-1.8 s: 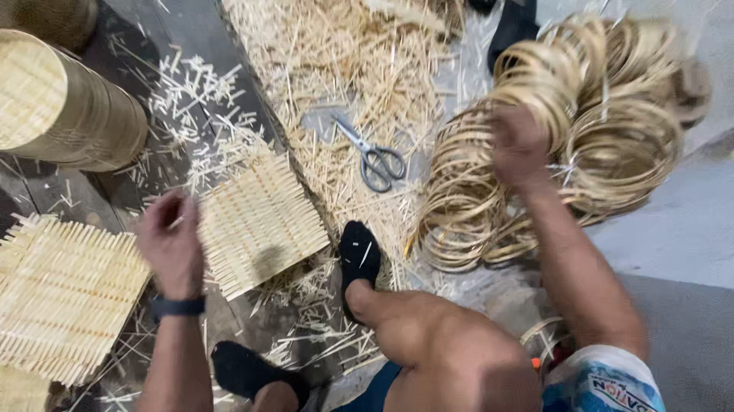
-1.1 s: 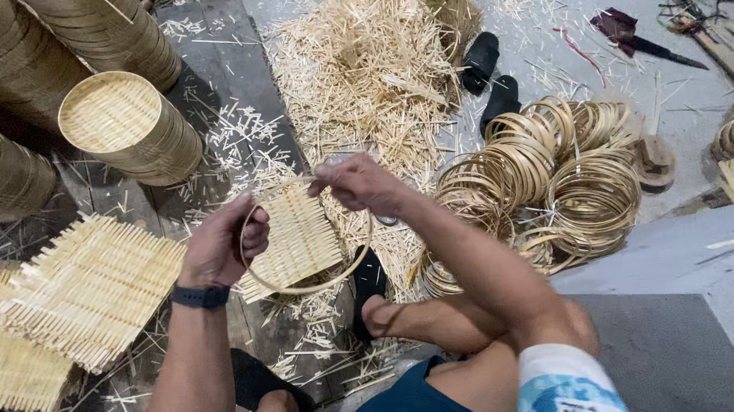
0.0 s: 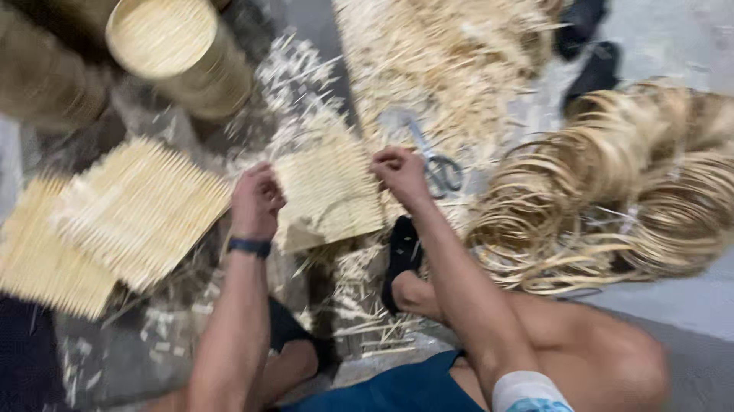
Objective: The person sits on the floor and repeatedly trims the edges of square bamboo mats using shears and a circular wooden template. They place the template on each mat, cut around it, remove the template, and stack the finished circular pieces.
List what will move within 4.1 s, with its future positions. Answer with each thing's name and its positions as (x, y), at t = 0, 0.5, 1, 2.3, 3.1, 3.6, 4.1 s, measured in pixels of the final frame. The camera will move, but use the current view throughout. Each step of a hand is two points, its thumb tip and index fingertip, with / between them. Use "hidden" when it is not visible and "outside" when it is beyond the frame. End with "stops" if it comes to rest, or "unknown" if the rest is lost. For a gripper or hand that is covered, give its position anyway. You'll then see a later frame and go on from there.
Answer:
round wooden template with knob: hidden hidden hidden hidden hidden (339, 169) (328, 189)
woven bamboo mat: (326, 191) (326, 191) (326, 191) (332, 178) (327, 193) (339, 149) (328, 153)
thin bamboo hoop: (327, 189) (329, 186) (329, 189) (335, 187) (330, 199) (340, 153) hidden
left hand: (265, 172)/(266, 168) (288, 190)/(282, 181) (290, 194)/(283, 189) (317, 157)/(316, 150) (315, 160)/(309, 173) (333, 170)/(328, 153) (353, 201)/(314, 176)
right hand: (371, 164)/(373, 159) (367, 177)/(369, 169) (367, 178)/(369, 172) (316, 239)/(306, 203) (328, 157)/(327, 161) (464, 157)/(470, 161) (435, 196)/(450, 180)

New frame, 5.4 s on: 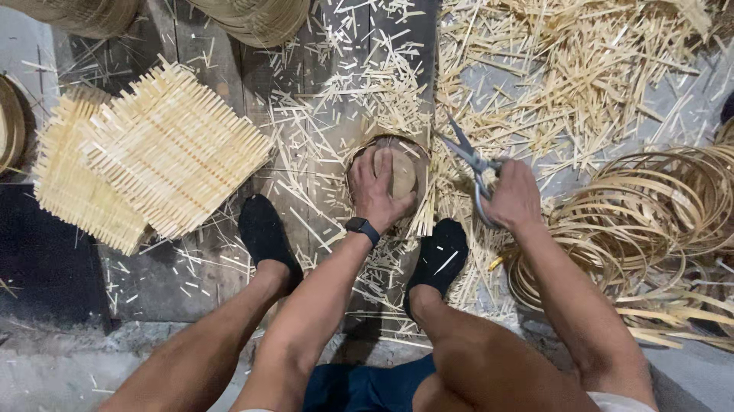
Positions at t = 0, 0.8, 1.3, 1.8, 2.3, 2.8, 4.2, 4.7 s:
metal shears: (476, 168) (460, 171) (449, 166) (446, 165) (451, 171) (453, 176) (461, 168) (466, 169)
round wooden template with knob: (390, 174) (389, 177) (390, 178) (390, 183) (387, 184) (387, 183) (386, 191) (389, 190)
left hand: (411, 195)/(390, 148) (403, 211)/(404, 153) (417, 200)/(387, 149) (401, 223)/(409, 163) (398, 223)/(403, 165) (417, 205)/(388, 157) (391, 220)/(416, 193) (389, 223)/(417, 189)
right hand: (468, 177)/(499, 157) (471, 181)/(490, 174) (459, 185)/(485, 172) (467, 170)/(473, 161) (470, 174)/(482, 174) (466, 190)/(482, 186) (471, 181)/(492, 170) (469, 188)/(487, 164)

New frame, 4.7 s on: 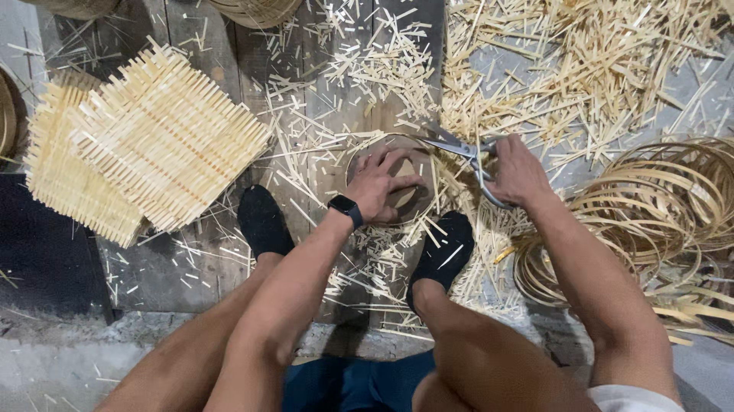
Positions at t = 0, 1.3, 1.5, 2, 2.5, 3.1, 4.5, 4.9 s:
metal shears: (473, 156) (474, 154) (479, 152) (527, 152) (555, 219) (593, 181) (548, 116) (548, 116)
round wooden template with knob: (391, 179) (401, 175) (400, 174) (404, 171) (410, 159) (411, 158) (413, 171) (409, 172)
thin bamboo hoop: (391, 179) (398, 176) (398, 174) (400, 171) (399, 161) (400, 161) (411, 171) (409, 170)
left hand: (391, 212)/(420, 177) (401, 212)/(412, 154) (401, 212)/(416, 153) (422, 200)/(408, 144) (422, 176)/(379, 139) (421, 176)/(378, 141) (373, 137)/(369, 139) (371, 161)/(363, 159)
right hand: (475, 175)/(495, 150) (488, 165)/(503, 161) (498, 163)/(506, 168) (502, 168)/(516, 165) (584, 190)/(611, 187) (548, 192)/(546, 194) (447, 183)/(447, 178) (446, 187)/(448, 188)

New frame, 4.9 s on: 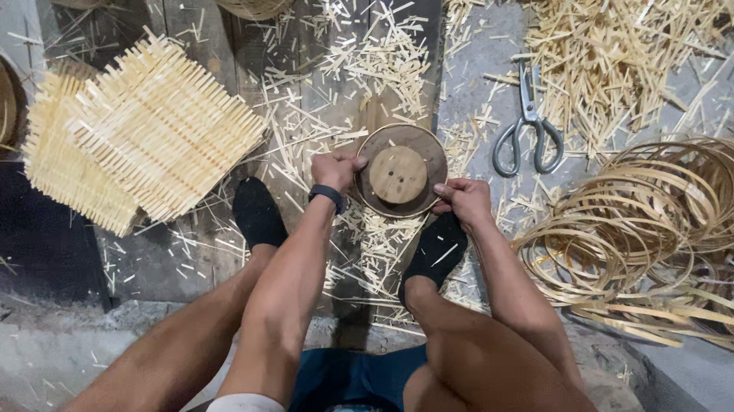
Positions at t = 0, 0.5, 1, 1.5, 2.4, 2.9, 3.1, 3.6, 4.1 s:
round wooden template with knob: (399, 172) (392, 158) (406, 175) (454, 172) (521, 175) (525, 170) stops
woven bamboo mat: hidden hidden (393, 166) (380, 166) (397, 157) (413, 164) (413, 157) outside outside
thin bamboo hoop: (400, 171) (393, 158) (400, 168) (380, 166) (397, 157) (413, 164) (413, 157) outside outside
left hand: (363, 160)/(355, 159) (379, 193)/(383, 191) (374, 171)/(369, 144) (336, 143)/(344, 166) (393, 214)/(404, 194) (387, 227)/(406, 204) (386, 222)/(402, 198) outside outside
right hand: (437, 187)/(438, 188) (422, 187)/(419, 190) (396, 196)/(428, 160) (467, 173)/(467, 144) (483, 156)/(518, 133) (462, 161)/(449, 152) (470, 157)/(450, 154) (458, 197)/(449, 193) (457, 199)/(447, 194)

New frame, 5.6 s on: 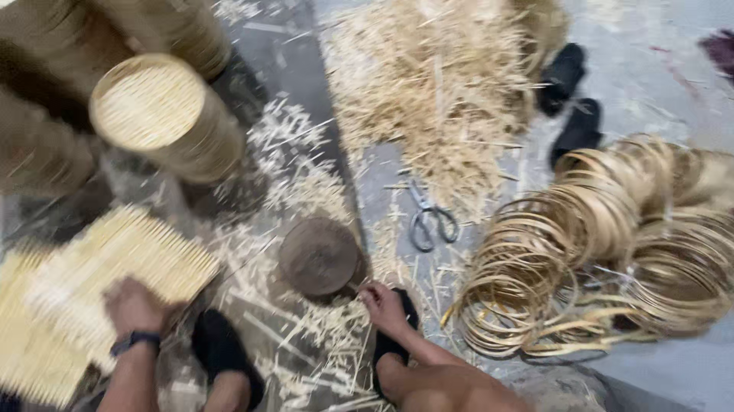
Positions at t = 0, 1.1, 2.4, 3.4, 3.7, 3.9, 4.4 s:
woven bamboo mat: (124, 280) (314, 272) stops
thin bamboo hoop: hidden hidden hidden (407, 339) (370, 341) (355, 336) (319, 287)
left hand: (187, 303)/(125, 279) (312, 320)/(313, 297) (281, 292)/(268, 286) (313, 242)/(349, 279) (276, 249)/(314, 290) (278, 243)/(302, 284) (273, 245)/(282, 258)
right hand: (364, 293)/(363, 289) (353, 265)/(354, 257) (493, 271)/(499, 264) (355, 275)/(357, 262) (314, 297)/(309, 289) (311, 292)/(310, 280) (367, 228)/(353, 241)

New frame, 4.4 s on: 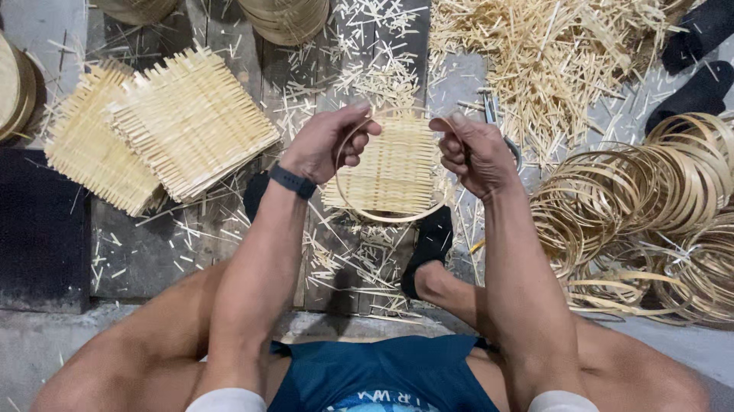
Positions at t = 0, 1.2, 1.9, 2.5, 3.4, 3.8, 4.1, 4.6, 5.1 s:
metal shears: (491, 118) (491, 118) (491, 118) (491, 118) (491, 118) (491, 118) (491, 118) (491, 118) (478, 173)
woven bamboo mat: (382, 164) (382, 164) (382, 164) (382, 164) (385, 151) (377, 178) (374, 163) (385, 156) (378, 152)
thin bamboo hoop: (392, 165) (375, 165) (376, 166) (377, 169) (380, 164) (377, 183) (372, 166) hidden hidden
left hand: (359, 108)/(364, 124) (333, 159)/(329, 152) (335, 165)/(329, 158) (336, 169)/(332, 161) (377, 132)/(376, 127) (373, 135)/(363, 149) (380, 147)/(376, 135) (382, 208)/(386, 194) (403, 179)/(386, 133)
right hand: (462, 114)/(438, 128) (416, 161)/(420, 153) (418, 156)/(420, 156) (417, 160)/(420, 157) (363, 188)/(363, 158) (385, 133)/(392, 147) (452, 95)/(445, 103) (480, 181)/(492, 172) (464, 201)/(472, 193)

